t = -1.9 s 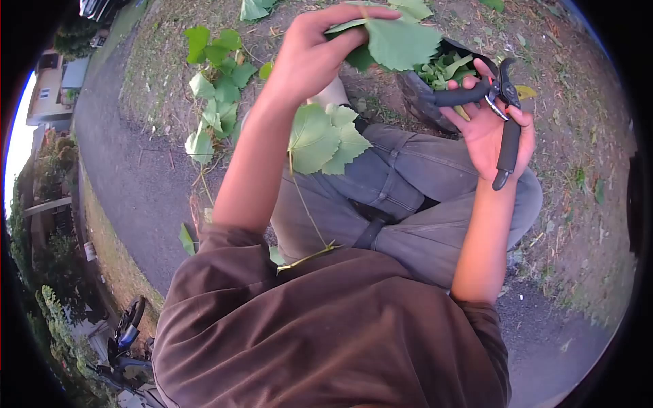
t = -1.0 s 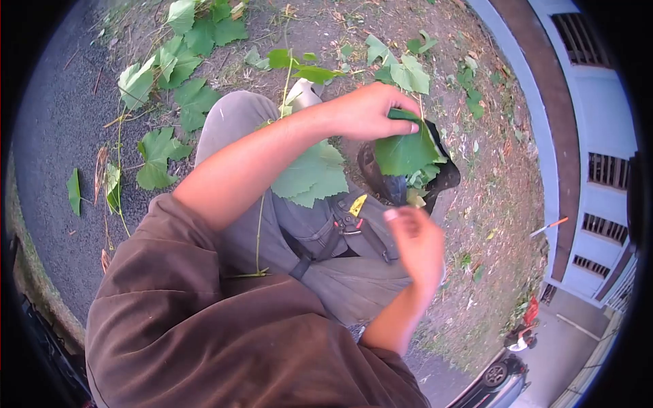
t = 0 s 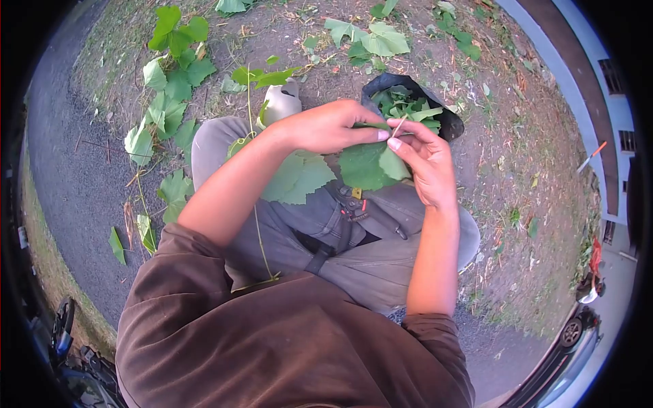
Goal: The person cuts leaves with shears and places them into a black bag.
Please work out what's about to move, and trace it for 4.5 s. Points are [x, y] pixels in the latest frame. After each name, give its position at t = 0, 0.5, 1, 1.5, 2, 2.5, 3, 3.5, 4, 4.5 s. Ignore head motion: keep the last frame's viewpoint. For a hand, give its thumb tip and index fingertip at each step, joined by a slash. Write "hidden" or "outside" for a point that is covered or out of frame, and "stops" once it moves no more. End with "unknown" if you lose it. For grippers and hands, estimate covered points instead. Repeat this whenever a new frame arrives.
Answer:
large green grape leaf: [372, 163] [370, 124] [373, 146] [381, 160] [381, 143] [374, 135] [366, 123] [352, 127] [371, 124] [365, 134]
left hand: [384, 141]/[386, 136] [379, 117]/[376, 116] [378, 129]/[382, 120] [376, 138]/[378, 130] [382, 124]/[384, 114] [383, 135]/[386, 106] [370, 128]/[371, 101] [367, 137]/[376, 98] [375, 125]/[392, 96] [376, 140]/[380, 128]
right hand: [393, 143]/[391, 122] [374, 142]/[395, 103] [398, 132]/[403, 106] [396, 135]/[396, 115] [398, 137]/[400, 129] [392, 133]/[394, 122] [392, 133]/[402, 108] [383, 146]/[386, 134] [391, 142]/[397, 137] [389, 142]/[393, 133]

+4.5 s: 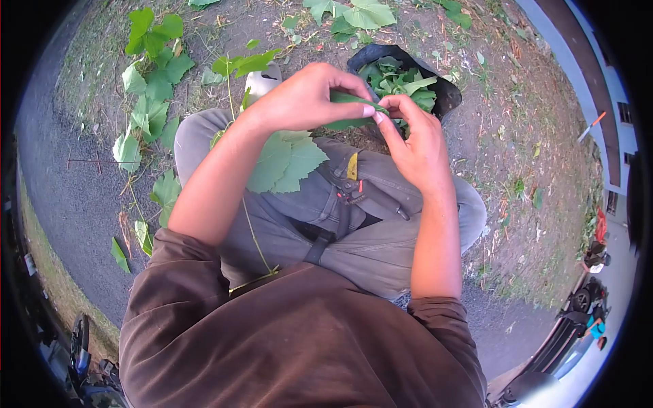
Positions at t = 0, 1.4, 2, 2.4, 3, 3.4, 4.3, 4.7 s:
large green grape leaf: [352, 110] [357, 122] [374, 101] [377, 90] [365, 88] [362, 86] [364, 73] [368, 71]
left hand: [366, 116]/[369, 103] [358, 112]/[364, 102] [351, 56]/[358, 35] [374, 83]/[377, 77] [373, 82]/[381, 76] [376, 93]/[379, 77] [342, 47]/[371, 66] [373, 84]/[374, 77]
right hand: [379, 117]/[384, 107] [376, 114]/[370, 101] [402, 103]/[393, 89] [402, 98]/[396, 83] [398, 100]/[388, 87] [388, 104]/[389, 90] [392, 105]/[386, 83] [386, 103]/[390, 85]

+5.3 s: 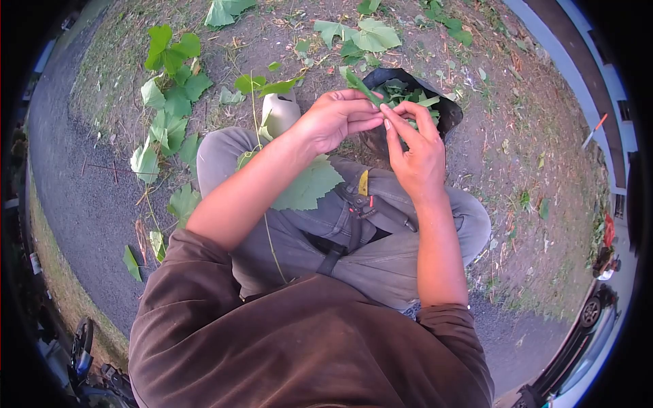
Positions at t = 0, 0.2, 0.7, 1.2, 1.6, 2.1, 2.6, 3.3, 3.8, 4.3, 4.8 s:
large green grape leaf: [366, 91] [373, 92] [381, 93] [375, 103] [391, 93] [360, 67] [385, 88] [370, 83] [370, 86] [369, 78] [381, 90]
left hand: [372, 102]/[380, 98] [375, 98]/[382, 95] [379, 102]/[382, 97] [355, 71]/[359, 64] [384, 115]/[386, 109] [371, 90]/[371, 89] [389, 115]/[384, 107] [382, 108]/[380, 108] [380, 105]/[380, 111] [382, 102]/[383, 107] [381, 115]/[376, 117]
right hand: [392, 127]/[387, 108] [390, 126]/[387, 106] [390, 125]/[390, 111] [382, 133]/[378, 126] [391, 124]/[389, 117] [396, 119]/[397, 111] [401, 120]/[395, 106] [406, 117]/[404, 103] [404, 121]/[404, 109] [407, 115]/[401, 115] [393, 123]/[392, 120]

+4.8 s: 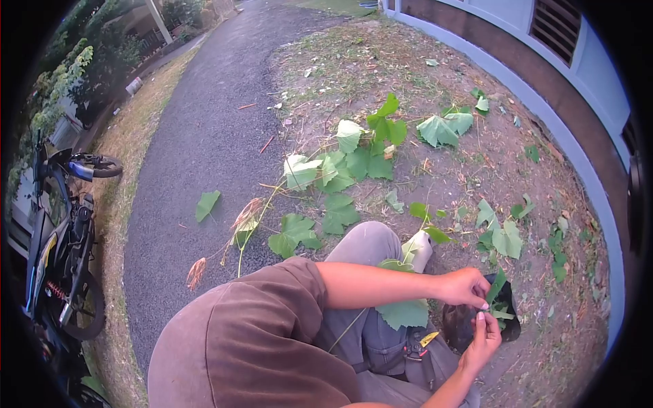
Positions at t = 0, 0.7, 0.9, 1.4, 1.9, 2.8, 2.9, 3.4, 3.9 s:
large green grape leaf: [494, 292] [495, 287] [495, 296] [492, 304] [481, 307] [467, 308] [465, 309] [474, 307] [475, 291]
left hand: [483, 307]/[479, 306] [481, 301]/[489, 280] [475, 307]/[487, 285] [469, 307]/[482, 288] [480, 304]/[493, 285] [483, 308]/[490, 288] [483, 308]/[489, 292] [484, 307]/[484, 310] [488, 292]/[488, 291]
right hand: [482, 316]/[482, 313] [486, 316]/[491, 309] [484, 317]/[488, 307] [479, 322]/[482, 305] [471, 317]/[475, 312] [483, 317]/[485, 310] [483, 317]/[485, 311] [486, 316]/[490, 310] [411, 354]/[428, 356]

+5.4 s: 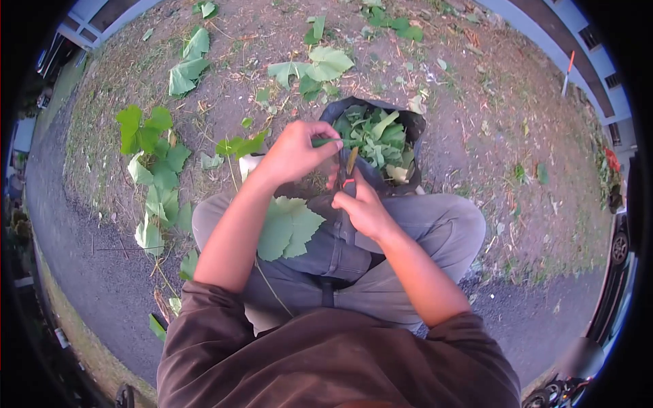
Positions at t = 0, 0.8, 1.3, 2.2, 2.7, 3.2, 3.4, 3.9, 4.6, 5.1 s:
pruning shears: [347, 181] [358, 163] [355, 164] [356, 161] [359, 156] [361, 163] [360, 160] [363, 158] [361, 159] [365, 156]
large green grape leaf: [325, 142] [339, 144] [330, 129] [342, 141] [340, 134] [340, 129] [338, 132] [342, 135] [338, 130] [342, 134]
left hand: [338, 148]/[335, 144] [351, 147]/[346, 145] [347, 129]/[347, 129] [353, 144]/[350, 138] [352, 140]/[347, 136] [349, 129]/[348, 124] [352, 131]/[352, 127] [356, 139]/[357, 131] [353, 131]/[352, 124] [356, 137]/[356, 128]
right hand: [335, 193]/[335, 173] [339, 177]/[344, 166] [344, 174]/[344, 158] [342, 177]/[348, 167] [344, 171]/[347, 165] [352, 168]/[345, 159] [348, 172]/[345, 162] [348, 168]/[346, 162] stops

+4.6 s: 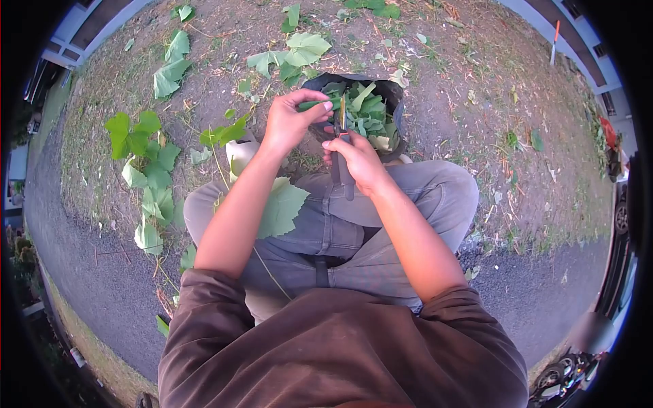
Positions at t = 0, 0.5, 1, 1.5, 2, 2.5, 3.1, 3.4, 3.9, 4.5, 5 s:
large green grape leaf: [313, 105] [318, 109] [312, 99] [322, 109] [327, 98] [318, 102] [324, 106] [314, 98] [330, 108] [325, 104] [332, 107]
left hand: [328, 104]/[327, 98] [332, 110]/[332, 102] [322, 100]/[321, 94] [334, 111]/[335, 106] [316, 94]/[323, 91] [326, 100]/[326, 92] [331, 106]/[330, 101] [320, 98]/[318, 89] [332, 112]/[334, 102] [327, 104]/[326, 97] [331, 110]/[331, 102]

